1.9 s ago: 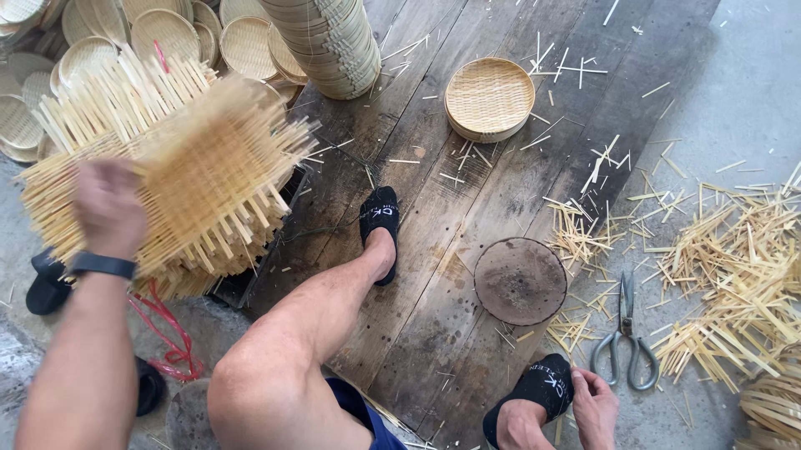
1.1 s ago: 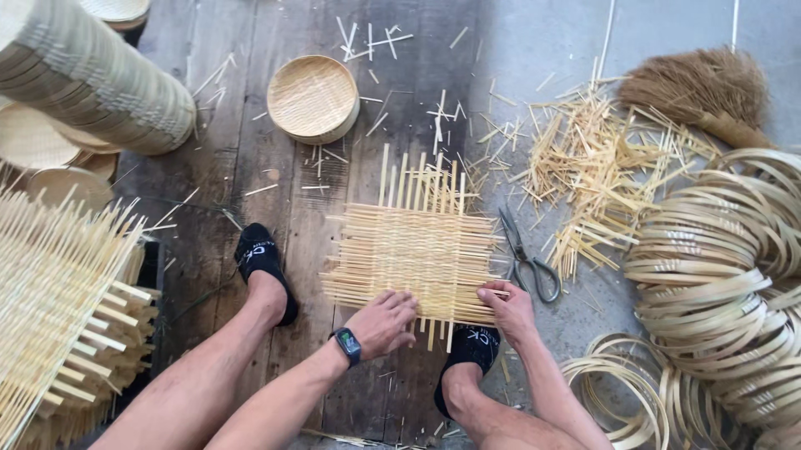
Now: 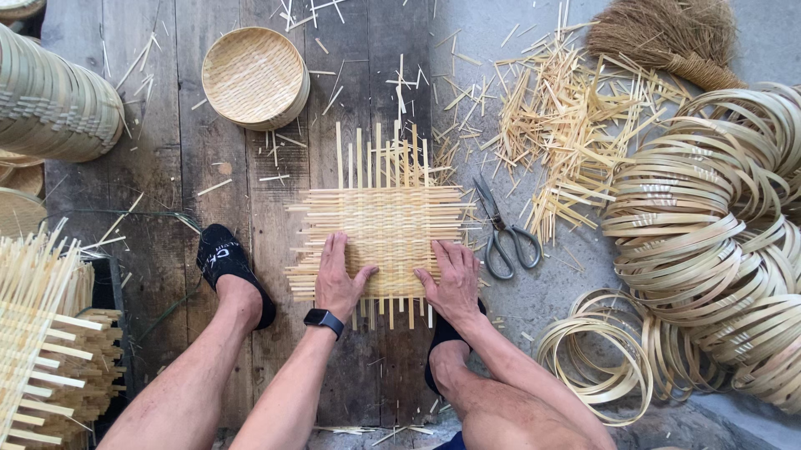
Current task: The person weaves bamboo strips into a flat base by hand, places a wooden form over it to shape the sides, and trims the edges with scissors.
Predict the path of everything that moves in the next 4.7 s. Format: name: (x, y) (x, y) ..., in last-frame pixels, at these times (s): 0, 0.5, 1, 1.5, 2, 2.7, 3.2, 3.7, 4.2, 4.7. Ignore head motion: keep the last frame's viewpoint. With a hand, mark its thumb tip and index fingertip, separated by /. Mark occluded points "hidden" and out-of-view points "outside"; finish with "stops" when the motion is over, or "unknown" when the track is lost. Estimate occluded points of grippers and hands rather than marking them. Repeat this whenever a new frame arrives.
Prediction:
woven bamboo mat (tray base): (384, 240) (397, 228) (395, 241) stops
thin bamboo hoop: hidden hidden (599, 354) (608, 373) (594, 344) (613, 310) (470, 299) (464, 326) (470, 329) (447, 273)
left hand: (375, 270)/(342, 234) (391, 282)/(414, 246) (383, 294)/(398, 251) (390, 292)/(405, 250) (389, 291)/(404, 251) (398, 295)/(402, 249) (428, 230)/(436, 234) (428, 212)/(427, 268) (413, 221)/(418, 273) (371, 214)/(385, 230)
right hand: (418, 272)/(434, 242) (430, 265)/(448, 237) (584, 321)/(607, 313) (657, 364)/(677, 373) (695, 374)/(700, 381) (577, 355)/(580, 349) (483, 267)/(499, 236) (443, 271)/(438, 259) (434, 271)/(428, 259) (519, 208)/(492, 225)

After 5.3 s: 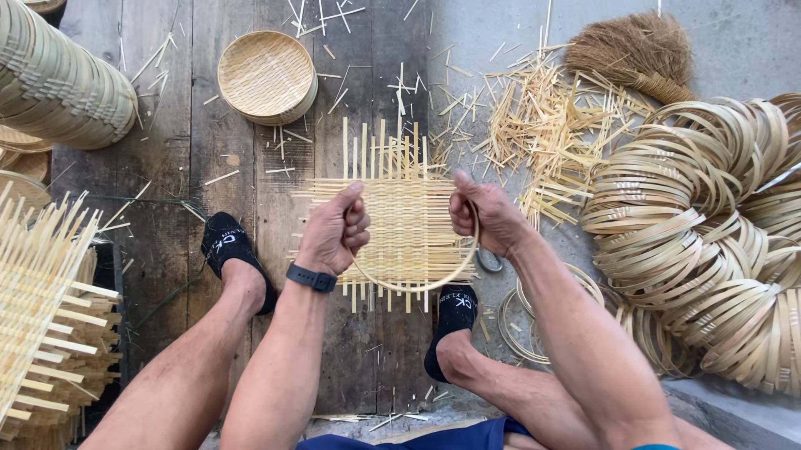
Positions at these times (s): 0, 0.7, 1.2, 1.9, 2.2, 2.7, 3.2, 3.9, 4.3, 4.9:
woven bamboo mat (tray base): (390, 230) (390, 230) (390, 230) (390, 230) (390, 230) (390, 230) (390, 230) (383, 205) stops
thin bamboo hoop: (412, 238) (406, 222) (389, 217) (380, 232) (382, 230) (386, 231) (380, 221) (385, 226) (384, 226) (385, 216)
left hand: (356, 185)/(351, 207) (336, 191)/(352, 212) (329, 204)/(333, 205) (337, 228)/(331, 222) (339, 228)/(334, 222) (343, 228)/(337, 223) (337, 220)/(331, 216) (385, 186)/(385, 181) (386, 184)/(385, 176) (388, 178)/(387, 176)
right hand: (463, 177)/(464, 211) (466, 179)/(464, 210) (437, 205)/(441, 199) (423, 224)/(425, 217) (426, 222)/(429, 217) (427, 224)/(432, 219) (424, 215)/(429, 210) (362, 254)/(353, 224) (356, 265)/(355, 226) (393, 184)/(394, 167)

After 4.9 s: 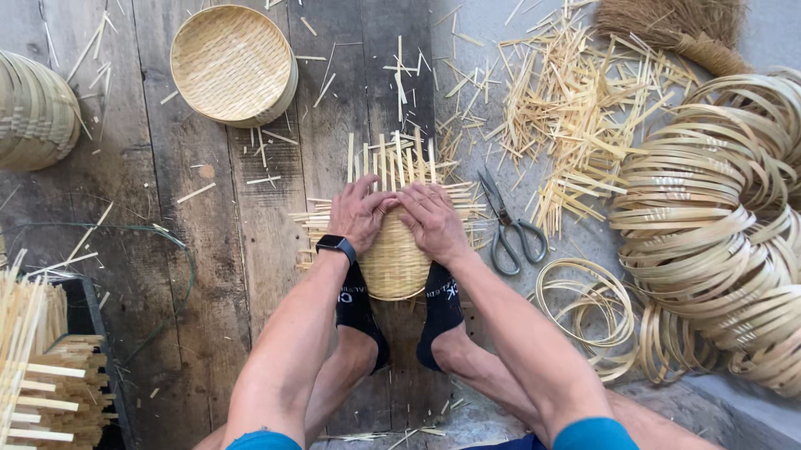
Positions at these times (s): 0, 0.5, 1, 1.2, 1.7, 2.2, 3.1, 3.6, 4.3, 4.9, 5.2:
woven bamboo mat (tray base): (396, 244) (392, 240) (391, 248) (390, 250) (394, 248) (390, 242) (379, 276) (385, 260) (403, 245) (411, 243) (412, 244)
round wooden form: hidden hidden hidden hidden hidden hidden (372, 273) (382, 256) (402, 241) (412, 240) (414, 241)
metal scissors: (507, 225) (507, 225) (507, 225) (507, 225) (507, 225) (507, 225) (490, 224) (489, 248) (463, 249) (459, 229) (468, 226)
left hand: (394, 202)/(391, 196) (391, 190)/(381, 201) (390, 198)/(379, 209) (384, 192)/(373, 189) (350, 220)/(346, 228) (348, 211)/(331, 205) (340, 317)/(345, 306) (413, 268)/(380, 226) (431, 256)/(394, 217) (425, 264)/(416, 215) (418, 270)/(423, 225)
right hand: (402, 216)/(402, 196) (407, 193)/(407, 197) (416, 198)/(417, 218) (396, 191)/(398, 195) (356, 204)/(370, 204) (375, 183)/(382, 189) (494, 261)/(513, 240) (489, 277)/(496, 263) (470, 270)/(488, 249) (467, 242)/(486, 232) (474, 240)/(495, 229)

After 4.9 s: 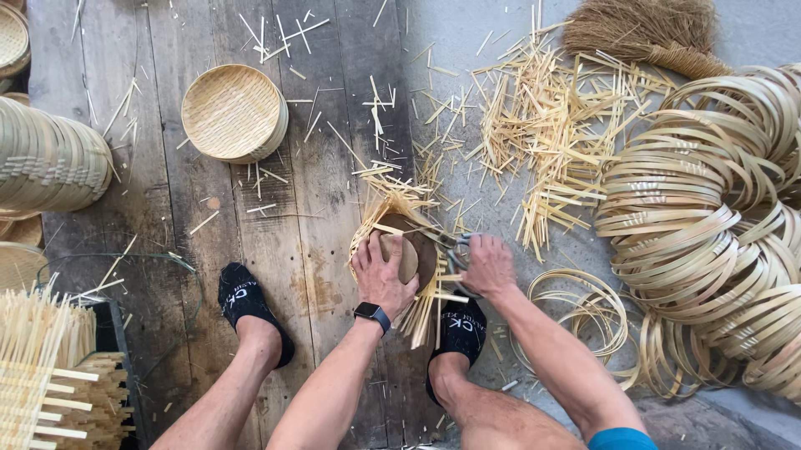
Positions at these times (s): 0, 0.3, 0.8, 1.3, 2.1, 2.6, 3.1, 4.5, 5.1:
woven bamboo mat (tray base): (398, 259) (399, 260) (391, 258) (395, 258) (386, 256) (385, 262) (385, 261) (385, 259) (379, 258)
round wooden form: (399, 256) (402, 257) (395, 256) (399, 258) (386, 255) (385, 260) (385, 260) (386, 257) (380, 258)
metal scissors: (451, 245) (459, 241) (459, 240) (464, 240) (448, 238) (454, 240) (447, 242) (451, 228) hidden
bunch of bamboo trimmings: hidden hidden hidden hidden hidden hidden hidden (431, 239) (449, 250)
left hand: (415, 279)/(400, 232) (408, 285)/(408, 242) (418, 271)/(391, 231) (409, 285)/(409, 237) (410, 268)/(378, 231) (415, 266)/(373, 235) (414, 277)/(387, 235) (415, 276)/(396, 231) (403, 286)/(401, 239)
right hand: (458, 257)/(476, 246) (464, 254)/(485, 242) (463, 255)/(483, 240) (466, 258)/(488, 240) (463, 255)/(471, 237) (470, 258)/(481, 240) (481, 253)/(479, 244) (464, 232)/(466, 230) (478, 242)/(476, 236)

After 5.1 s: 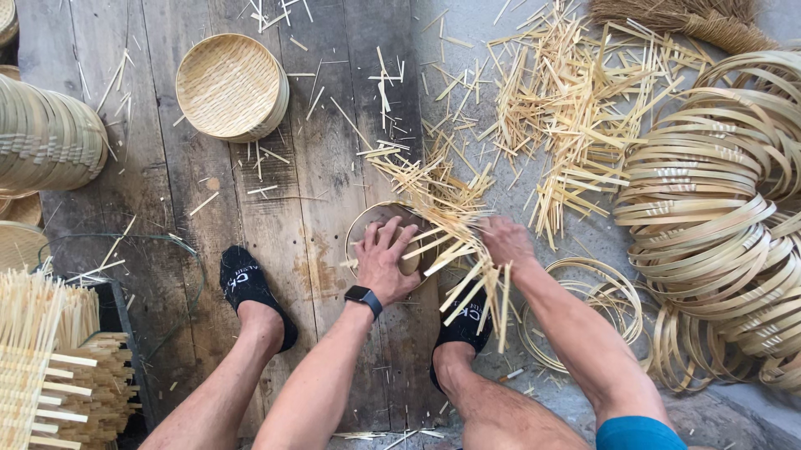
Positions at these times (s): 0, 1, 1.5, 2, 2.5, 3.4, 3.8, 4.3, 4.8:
woven bamboo mat (tray base): (390, 245) (389, 238) (389, 238) (406, 266) (410, 269) (409, 264) (408, 266) (410, 261) (410, 256)
thin bamboo hoop: (390, 245) (389, 238) (389, 238) (406, 266) (410, 269) (409, 264) (408, 266) (410, 261) (411, 257)
round wooden form: (392, 245) (391, 237) (391, 237) (406, 267) (411, 271) (409, 258) (409, 263) (411, 259) (422, 262)
metal scissors: hidden (570, 219) (552, 185) (514, 193) stops
bunch of bamboo trimmings: (463, 238) (466, 210) (553, 102) (571, 104) hidden hidden hidden hidden hidden
left hand: (415, 274)/(414, 226) (423, 247)/(382, 205) (418, 249)/(375, 206) (406, 217)/(396, 215) (421, 222)/(414, 221) (365, 263)/(366, 263) (391, 285)/(394, 281) (395, 289)/(395, 283) (401, 276)/(394, 251)
right hand: (492, 229)/(489, 223) (557, 233)/(582, 234) (537, 193)/(559, 194) (462, 255)/(470, 242) (448, 253)/(451, 254) (447, 277)/(445, 281) (442, 281)/(441, 286) (444, 279)/(440, 283) (424, 261)/(428, 250)

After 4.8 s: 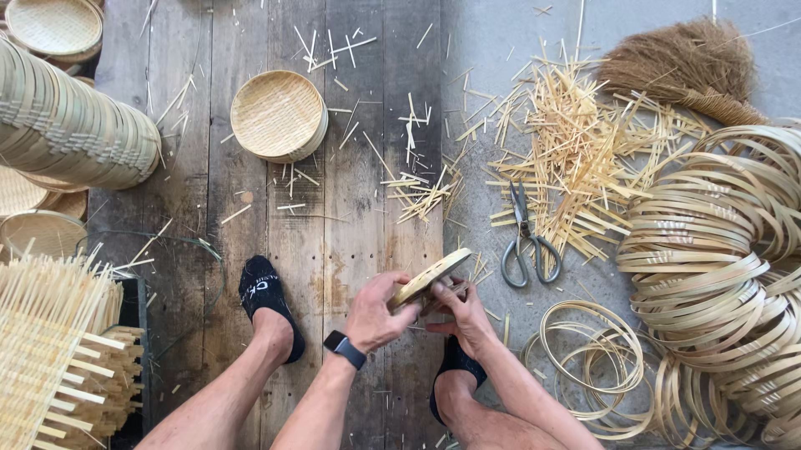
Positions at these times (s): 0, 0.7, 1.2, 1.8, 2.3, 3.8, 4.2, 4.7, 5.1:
woven bamboo mat (tray base): (428, 278) (375, 268) (379, 248) (280, 108) (289, 106) (277, 109) stops
thin bamboo hoop: (429, 279) (375, 268) (379, 248) (280, 108) (289, 106) (277, 109) stops
round wooden form: (437, 288) (429, 299) (457, 301) (461, 316) (457, 310) hidden hidden hidden hidden
woven bamboo mat: hidden hidden hidden hidden hidden (341, 249) (386, 270) stops
left hand: (416, 297)/(412, 272) (338, 245)/(344, 238) (351, 292)/(353, 261) (290, 156)/(297, 144) (299, 159)/(296, 134) (328, 339)/(349, 305) (373, 330)/(385, 285) (384, 293)/(362, 260) (385, 293)/(351, 265)
right hand: (439, 287)/(443, 279) (443, 313)/(449, 278) (469, 316)/(474, 285) (475, 331)/(481, 299) (473, 322)/(475, 293) (503, 289)/(448, 289) (464, 288)/(459, 281) (430, 297)/(443, 274) (425, 299)/(441, 271)

